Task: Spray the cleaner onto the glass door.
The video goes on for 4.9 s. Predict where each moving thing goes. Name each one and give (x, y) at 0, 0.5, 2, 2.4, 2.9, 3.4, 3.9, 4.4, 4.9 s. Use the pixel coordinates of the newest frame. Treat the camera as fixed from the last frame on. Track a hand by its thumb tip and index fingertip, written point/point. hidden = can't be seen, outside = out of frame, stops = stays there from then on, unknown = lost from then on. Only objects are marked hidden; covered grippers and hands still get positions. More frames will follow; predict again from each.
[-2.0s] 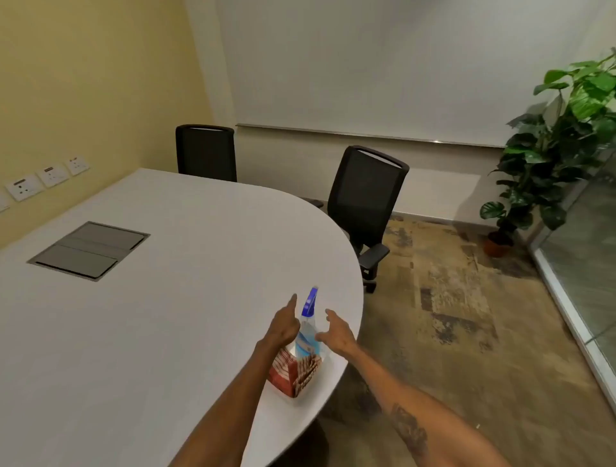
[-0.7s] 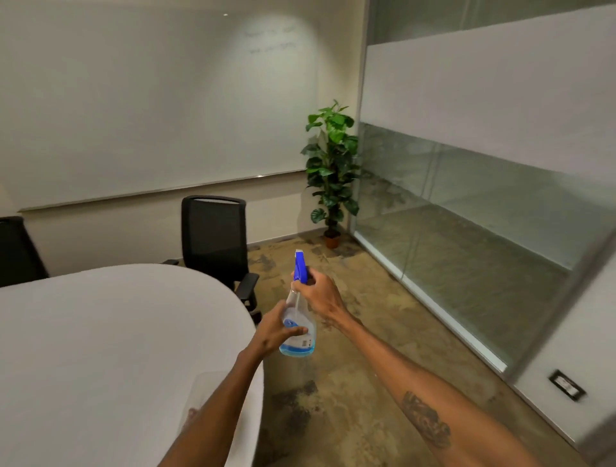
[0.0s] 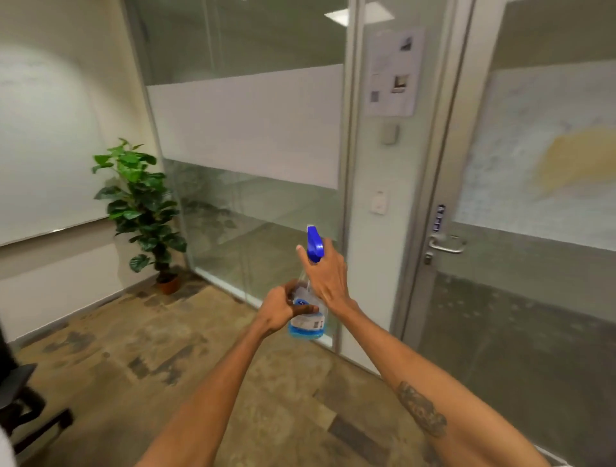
clear spray bottle with blue nozzle: (308, 292) (485, 267) outside outside outside outside (609, 181) (578, 179) (556, 183)
left hand: (317, 310)/(307, 291) (501, 279)/(487, 268) outside outside outside outside (612, 188)/(603, 181) (582, 185)/(574, 180) (558, 189)/(550, 184)
right hand: (300, 247)/(315, 257) (499, 214)/(508, 225) outside outside outside outside outside/(609, 140) (582, 131)/(577, 141) (560, 137)/(553, 148)

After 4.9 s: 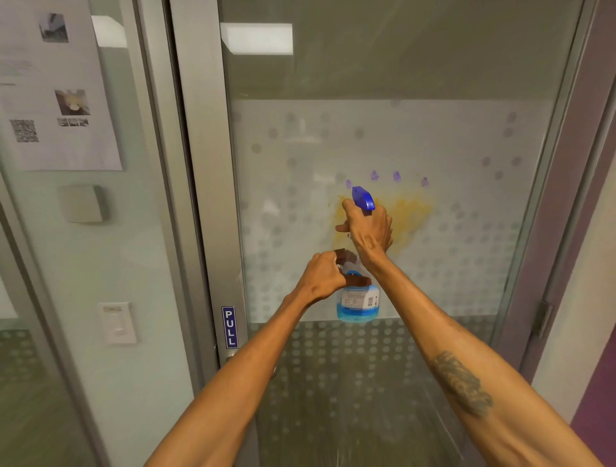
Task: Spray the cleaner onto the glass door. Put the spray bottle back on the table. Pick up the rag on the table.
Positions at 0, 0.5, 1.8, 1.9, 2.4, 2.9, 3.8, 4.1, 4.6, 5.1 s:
clear spray bottle with blue nozzle: (359, 267) (349, 296) hidden hidden hidden hidden hidden hidden hidden hidden
left hand: (364, 278)/(352, 266) (354, 309)/(344, 294) unknown
right hand: (346, 203)/(343, 219) (334, 242)/(344, 247) unknown

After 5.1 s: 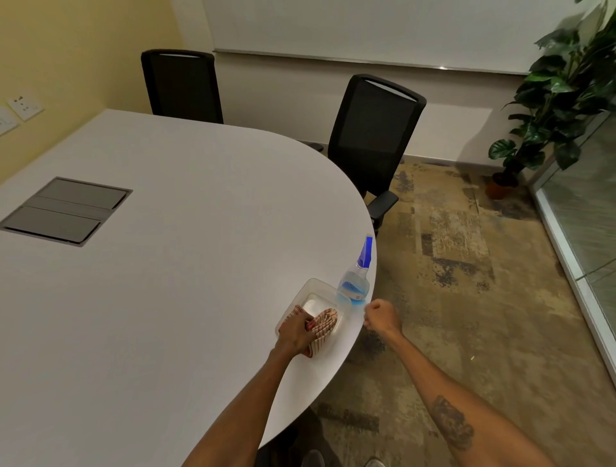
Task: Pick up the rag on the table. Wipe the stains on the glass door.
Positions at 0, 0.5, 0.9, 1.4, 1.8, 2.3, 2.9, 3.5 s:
red and white striped rag: (314, 327) (320, 328) (365, 334) outside outside hidden hidden hidden
left hand: (319, 325)/(314, 318) (329, 315)/(328, 307) (391, 303)/(393, 319) outside/(588, 399) outside unknown
right hand: (368, 307)/(367, 311) (324, 296)/(330, 301) (393, 305)/(383, 318) outside unknown

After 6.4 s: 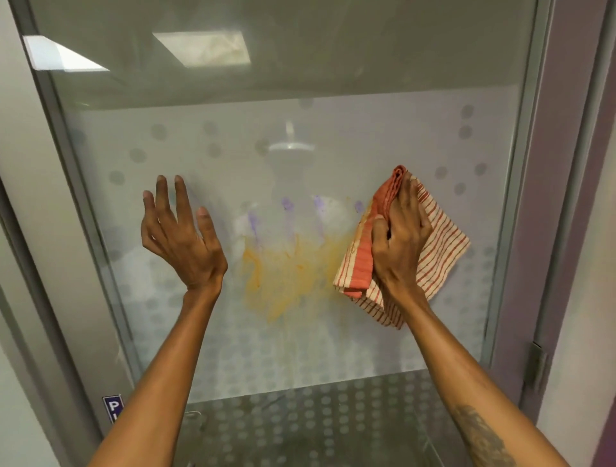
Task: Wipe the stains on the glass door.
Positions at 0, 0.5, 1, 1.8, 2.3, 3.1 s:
red and white striped rag: (401, 248) (398, 251) (409, 253) (346, 279) (345, 269) (370, 248)
left hand: (190, 205)/(169, 177) (190, 212)/(170, 182) (193, 213)/(168, 181) (185, 213)/(166, 181) (185, 215)/(166, 181) (186, 218)/(172, 185)
right hand: (383, 216)/(392, 190) (381, 210)/(408, 179) (386, 265)/(394, 263) (338, 260)/(322, 235) (334, 255)/(318, 224) (345, 220)/(345, 186)

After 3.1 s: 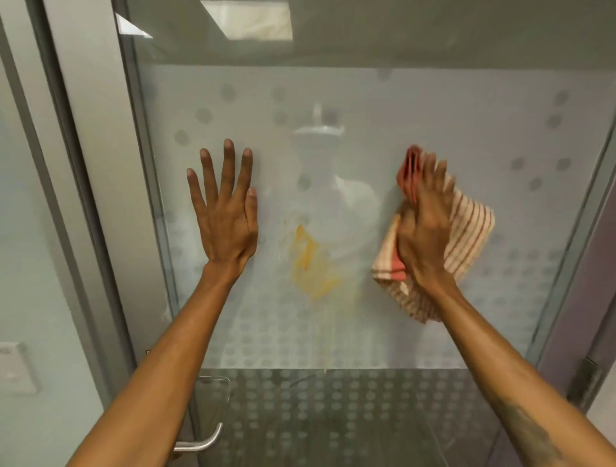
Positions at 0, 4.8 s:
red and white striped rag: (431, 237) (318, 275)
left hand: (245, 186)/(236, 150) (235, 210)/(227, 177)
right hand: (407, 204)/(412, 168) (301, 252)/(287, 216)

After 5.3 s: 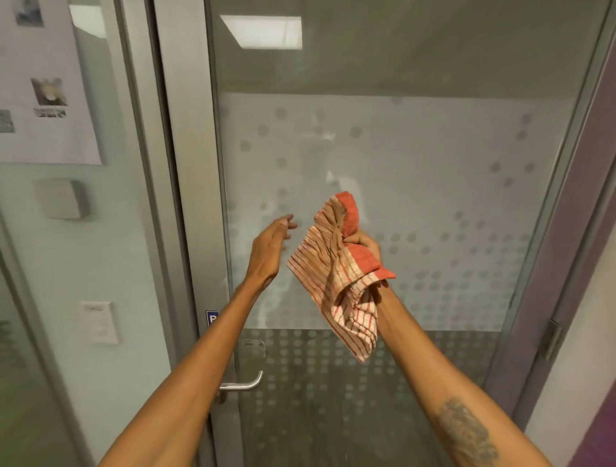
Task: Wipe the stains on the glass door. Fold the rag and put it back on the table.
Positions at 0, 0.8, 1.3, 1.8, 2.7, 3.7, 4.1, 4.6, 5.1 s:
red and white striped rag: (346, 269) (346, 311) (394, 405) outside outside hidden hidden hidden hidden
left hand: (282, 222)/(292, 217) (295, 270)/(299, 271) (383, 319)/(386, 330) (425, 382)/(429, 373) outside unknown

